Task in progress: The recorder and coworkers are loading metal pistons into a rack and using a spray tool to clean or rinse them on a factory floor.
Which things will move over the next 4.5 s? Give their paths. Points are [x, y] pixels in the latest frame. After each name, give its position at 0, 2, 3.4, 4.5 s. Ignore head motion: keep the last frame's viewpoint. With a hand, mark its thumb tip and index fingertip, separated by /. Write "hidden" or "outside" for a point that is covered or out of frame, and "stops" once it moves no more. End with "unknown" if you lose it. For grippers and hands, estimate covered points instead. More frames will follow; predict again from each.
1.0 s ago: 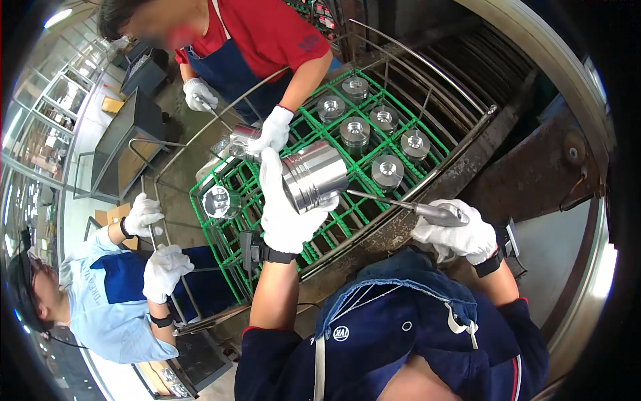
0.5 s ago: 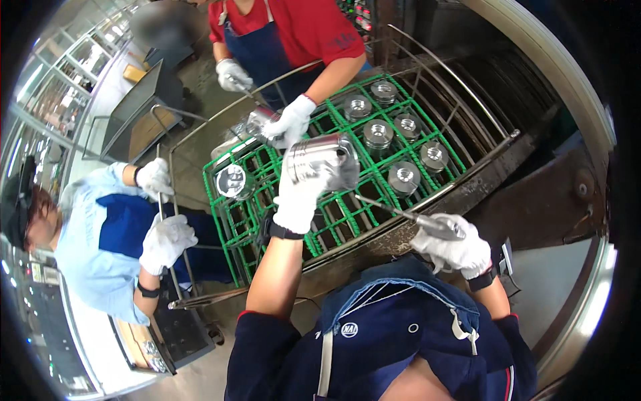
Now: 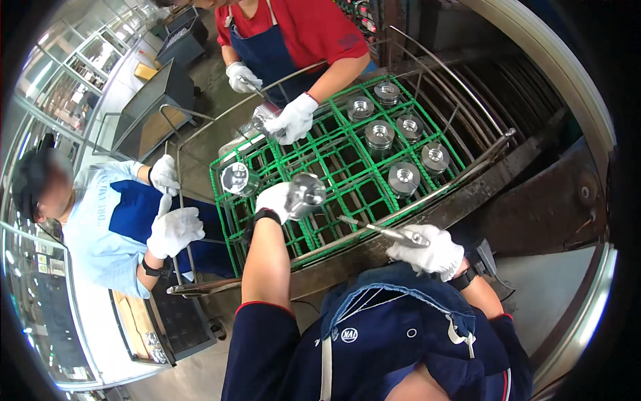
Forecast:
metal spray gun with long nozzle: [406, 237] [456, 198] [442, 205] [461, 211]
shiny metal piston: [404, 179] [369, 159] [347, 155] [347, 148]
left hand: [294, 193]/[294, 194] [376, 175]/[339, 131] [318, 142]/[343, 141] [316, 122]/[352, 125]
right hand: [394, 250]/[397, 241] [449, 224]/[446, 220] [428, 225]/[422, 208] [441, 223]/[441, 210]

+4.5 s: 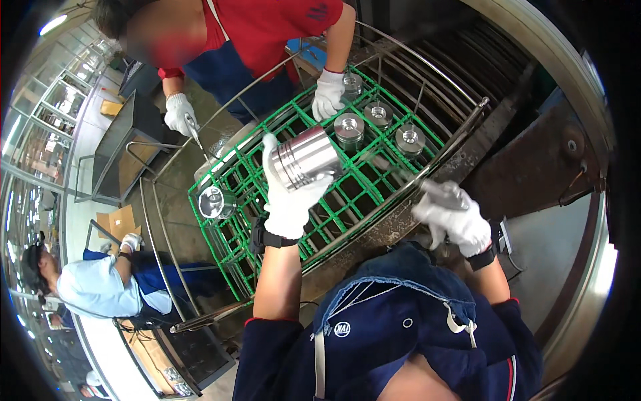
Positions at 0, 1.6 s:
metal spray gun with long nozzle: [441, 194] [397, 219]
shiny metal piston: [306, 157] [244, 231]
left hand: [267, 139]/[306, 132] [261, 218]/[253, 214]
right hand: [422, 213]/[419, 198] [406, 236]/[405, 228]

